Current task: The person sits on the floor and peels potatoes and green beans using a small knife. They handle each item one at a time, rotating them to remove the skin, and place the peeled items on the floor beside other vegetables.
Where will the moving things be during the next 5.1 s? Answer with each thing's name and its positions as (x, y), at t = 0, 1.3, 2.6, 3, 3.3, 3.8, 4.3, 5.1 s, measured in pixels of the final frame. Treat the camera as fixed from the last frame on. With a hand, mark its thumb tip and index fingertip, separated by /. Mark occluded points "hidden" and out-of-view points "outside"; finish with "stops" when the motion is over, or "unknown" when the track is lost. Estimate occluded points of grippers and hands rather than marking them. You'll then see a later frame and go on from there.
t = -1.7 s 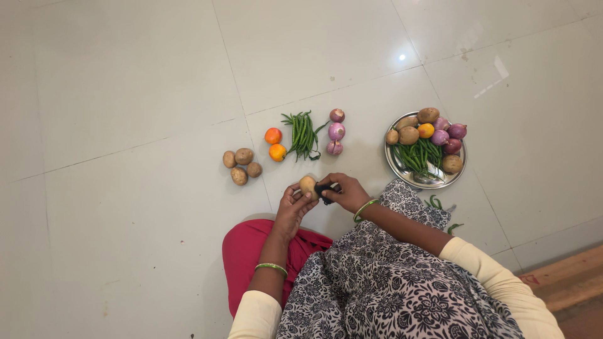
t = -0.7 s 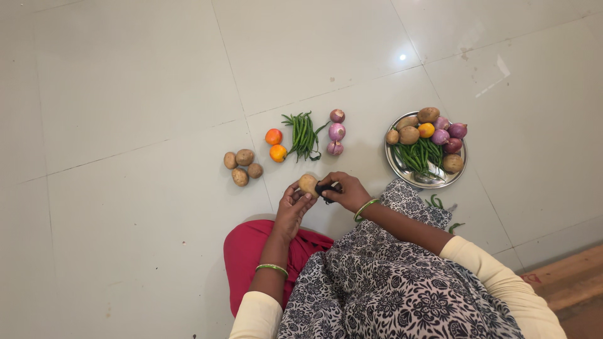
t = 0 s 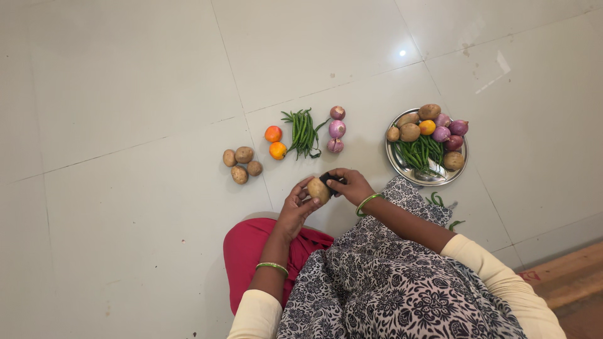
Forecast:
small black cloth: (331, 183) (328, 188) (327, 189) (329, 185) (328, 187) (328, 186) (331, 186) (338, 202)
left hand: (318, 200)/(313, 178) (315, 199)/(308, 181) (310, 192)/(306, 183) (321, 202)/(318, 187) (315, 196)/(310, 182) (311, 194)/(308, 181) (306, 196)/(307, 176) (312, 196)/(309, 180)
right hand: (328, 182)/(325, 177) (328, 184)/(325, 181) (324, 193)/(320, 184) (325, 189)/(321, 181) (324, 191)/(321, 182) (325, 192)/(322, 183) (328, 187)/(325, 180) (336, 203)/(334, 197)

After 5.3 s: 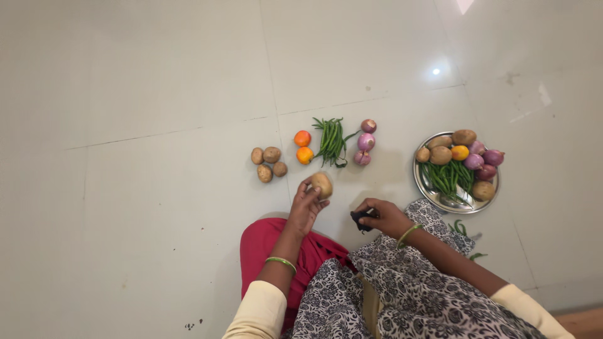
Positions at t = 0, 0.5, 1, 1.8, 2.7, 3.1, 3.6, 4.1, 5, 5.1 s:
light brown potato: (321, 185) (247, 181) (239, 173) (248, 173) (254, 173) stops
small black cloth: (364, 218) (367, 225) (368, 226) (366, 228) (403, 195) hidden hidden hidden (415, 175) (403, 178)
left hand: (317, 189)/(316, 178) (260, 175)/(245, 174) (253, 169)/(233, 171) (259, 168)/(236, 169) (292, 174)/(277, 156) (308, 187)/(304, 169) (308, 189)/(304, 170) (308, 190)/(305, 172) (324, 194)/(322, 183) (327, 196)/(327, 187)
right hand: (361, 222)/(357, 215) (365, 230)/(361, 222) (366, 231)/(362, 223) (365, 232)/(361, 223) (391, 196)/(398, 194) (441, 175)/(441, 173) (445, 193)/(444, 183) (438, 193)/(442, 190) (408, 168)/(403, 166) (396, 169)/(392, 167)

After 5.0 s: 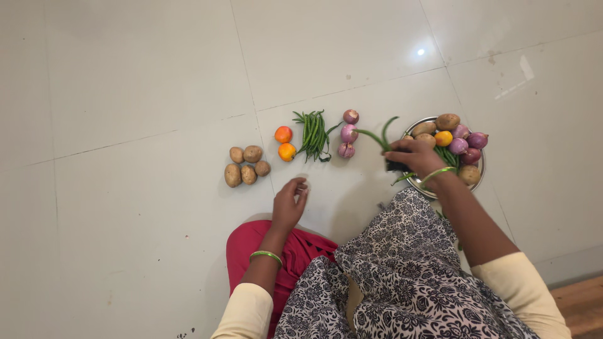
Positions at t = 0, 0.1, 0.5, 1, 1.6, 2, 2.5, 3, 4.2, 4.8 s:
small black cloth: (396, 164) (384, 167) (340, 205) (341, 214) hidden hidden hidden hidden (334, 205) (336, 204)
small bunch of green beans: (382, 140) (371, 142) (319, 193) (322, 194) (317, 194) (317, 194) (317, 194) (317, 195) (323, 189) (330, 193)
single green bean: (403, 177) (403, 177) (403, 177) (403, 177) (403, 177) (411, 166) hidden hidden (438, 161) (438, 161)
left hand: (306, 190)/(303, 180) (310, 192)/(309, 183) (326, 202)/(327, 201) (323, 200)/(327, 195) (323, 201)/(325, 201) (324, 202)/(326, 201) (325, 203)/(326, 202) (325, 203)/(326, 203) (326, 205)/(332, 203) (330, 211)/(335, 209)
right hand: (388, 157)/(383, 155) (376, 159)/(372, 157) (332, 208)/(332, 206) (331, 209)/(335, 214) (376, 191)/(369, 182) (397, 186)/(392, 179) (411, 174)/(410, 167) (422, 158)/(424, 149) (334, 205)/(335, 192) (333, 209)/(337, 193)

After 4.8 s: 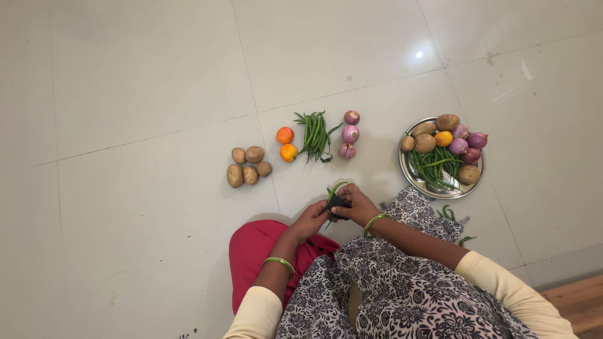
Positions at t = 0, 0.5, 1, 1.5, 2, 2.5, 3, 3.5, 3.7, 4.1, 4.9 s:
small black cloth: (337, 205) (338, 202) (345, 197) (347, 196) (349, 194) (352, 192) (348, 195) (343, 201) (347, 196) (353, 192) (350, 196)
small bunch of green beans: (332, 194) (328, 195) (338, 190) (340, 191) (341, 193) (345, 189) (342, 191) (337, 192) (340, 194) stops
left hand: (331, 212)/(337, 210) (334, 216)/(338, 218) (338, 215)/(338, 214) (336, 214)/(337, 213) (322, 193)/(303, 176) (325, 192)/(306, 168) (334, 214)/(335, 212) stops
right hand: (334, 210)/(339, 194) (334, 211)/(338, 192) (337, 203)/(346, 186) (337, 200)/(348, 186) (339, 198)/(350, 184) (343, 194)/(354, 181) (339, 197)/(352, 182) (336, 206)/(345, 189) (338, 200)/(349, 184) stops

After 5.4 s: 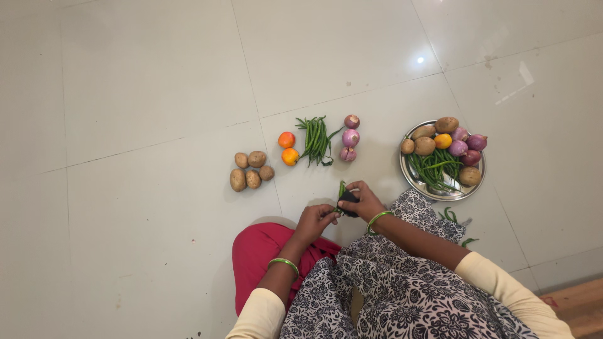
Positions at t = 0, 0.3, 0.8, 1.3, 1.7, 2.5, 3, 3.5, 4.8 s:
small black cloth: (349, 202) (347, 204) (356, 194) (345, 204) (355, 197) (355, 196) (346, 199) (364, 185) (347, 196)
right hand: (340, 203)/(348, 188) (339, 210)/(347, 192) (348, 196)/(358, 181) (337, 210)/(346, 190) (345, 199)/(356, 183) (344, 199)/(354, 182) (338, 205)/(346, 185) (353, 185)/(365, 171) (347, 200)/(342, 191)

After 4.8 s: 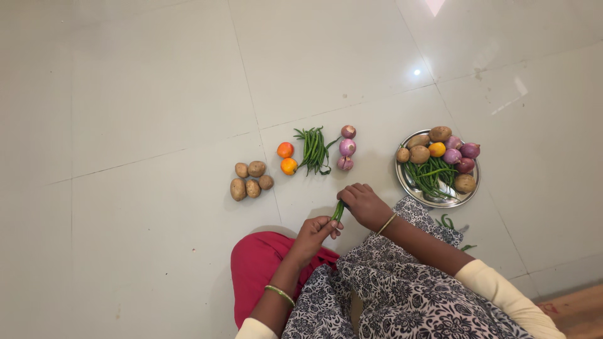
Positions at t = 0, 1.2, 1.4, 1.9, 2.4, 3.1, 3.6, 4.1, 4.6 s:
small black cloth: (345, 202) (365, 195) (363, 194) (359, 192) (358, 193) (356, 194) (378, 181) (355, 185) (344, 206)
small bunch of green beans: (338, 211) (358, 205) (347, 210) (354, 201) (353, 196) (352, 201) (344, 189) (340, 190) hidden
left hand: (335, 222)/(342, 229) (354, 221)/(359, 223) (352, 215)/(355, 222) (352, 215)/(358, 214) (352, 213)/(359, 216) (351, 214)/(357, 215) (342, 207)/(349, 210) (340, 206)/(346, 208) (344, 213)/(349, 215)
right hand: (344, 206)/(340, 198) (359, 200)/(352, 190) (357, 209)/(349, 197) (355, 195)/(349, 187) (357, 188)/(348, 178) (350, 195)/(346, 189) (366, 185)/(372, 167) (357, 197)/(352, 166) (348, 208)/(338, 191)

